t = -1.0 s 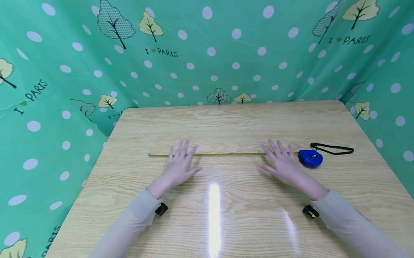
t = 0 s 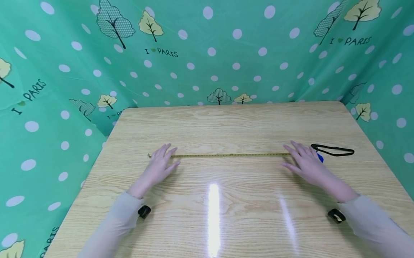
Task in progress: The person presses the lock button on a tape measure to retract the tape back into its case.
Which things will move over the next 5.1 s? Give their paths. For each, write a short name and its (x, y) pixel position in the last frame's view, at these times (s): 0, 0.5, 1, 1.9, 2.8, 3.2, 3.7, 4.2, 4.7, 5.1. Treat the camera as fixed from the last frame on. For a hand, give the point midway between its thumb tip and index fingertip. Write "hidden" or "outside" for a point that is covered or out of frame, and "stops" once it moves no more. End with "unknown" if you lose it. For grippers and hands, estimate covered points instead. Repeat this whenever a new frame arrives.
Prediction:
left hand: (174, 156) (164, 156) (155, 156) (150, 156) (150, 158) (150, 158) (148, 158) (145, 157) (141, 156) (140, 157)
right hand: (282, 155) (293, 155) (302, 153) (305, 156) (304, 161) (305, 161) (307, 160) (310, 159) (310, 160) (310, 164)

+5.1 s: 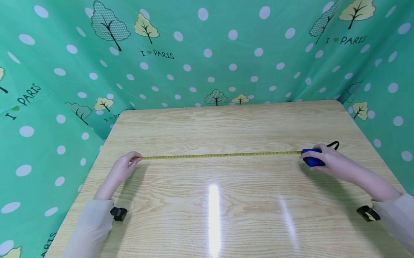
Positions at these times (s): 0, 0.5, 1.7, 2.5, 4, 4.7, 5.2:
blue tape measure: (314, 158) (314, 159) (316, 161) (311, 163) (302, 164) (298, 165) (296, 165)
left hand: (137, 159) (136, 159) (140, 162) (146, 163) (152, 161) (155, 162) (158, 162)
right hand: (308, 164) (308, 167) (311, 170) (305, 165) (296, 166) (292, 166) (290, 166)

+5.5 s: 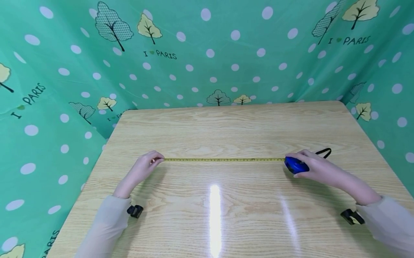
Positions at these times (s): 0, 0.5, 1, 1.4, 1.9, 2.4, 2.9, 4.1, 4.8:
blue tape measure: (297, 166) (294, 166) (290, 165) (288, 166) (286, 166) (285, 165) (285, 165) (279, 166) (277, 165)
left hand: (160, 161) (163, 161) (165, 161) (167, 161) (171, 162) (176, 161) (178, 161) (182, 160) (185, 160)
right hand: (291, 167) (288, 167) (284, 167) (281, 167) (280, 167) (279, 167) (277, 167) (273, 167) (270, 166)

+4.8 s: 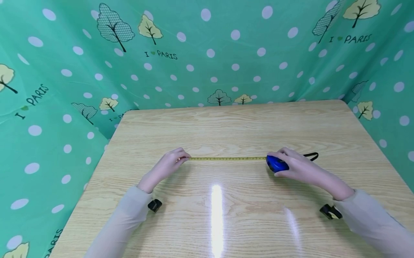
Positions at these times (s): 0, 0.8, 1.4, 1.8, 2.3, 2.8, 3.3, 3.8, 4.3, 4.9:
blue tape measure: (278, 164) (273, 164) (271, 163) (270, 164) (268, 163) (265, 163) (263, 165) (261, 165) stops
left hand: (186, 160) (192, 160) (195, 160) (196, 160) (199, 160) (204, 160) (208, 163) (213, 165) (215, 164) (218, 164)
right hand: (271, 165) (266, 165) (265, 165) (263, 164) (261, 164) (258, 164) (256, 166) (254, 167) stops

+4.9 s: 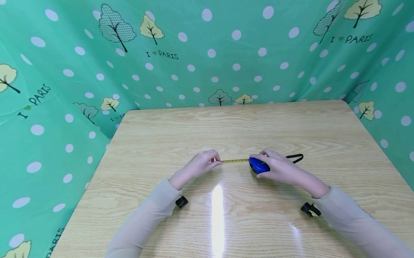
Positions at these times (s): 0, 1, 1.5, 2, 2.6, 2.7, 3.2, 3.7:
blue tape measure: (259, 166) (251, 167) (247, 167) (248, 167) (245, 168) (247, 167) (248, 169) (251, 169)
left hand: (219, 164) (225, 164) (228, 164) (229, 164) (229, 162) (227, 162) (220, 163) (214, 162)
right hand: (252, 167) (245, 168) (241, 169) (241, 169) (238, 171) (240, 171) (242, 171) (245, 171)

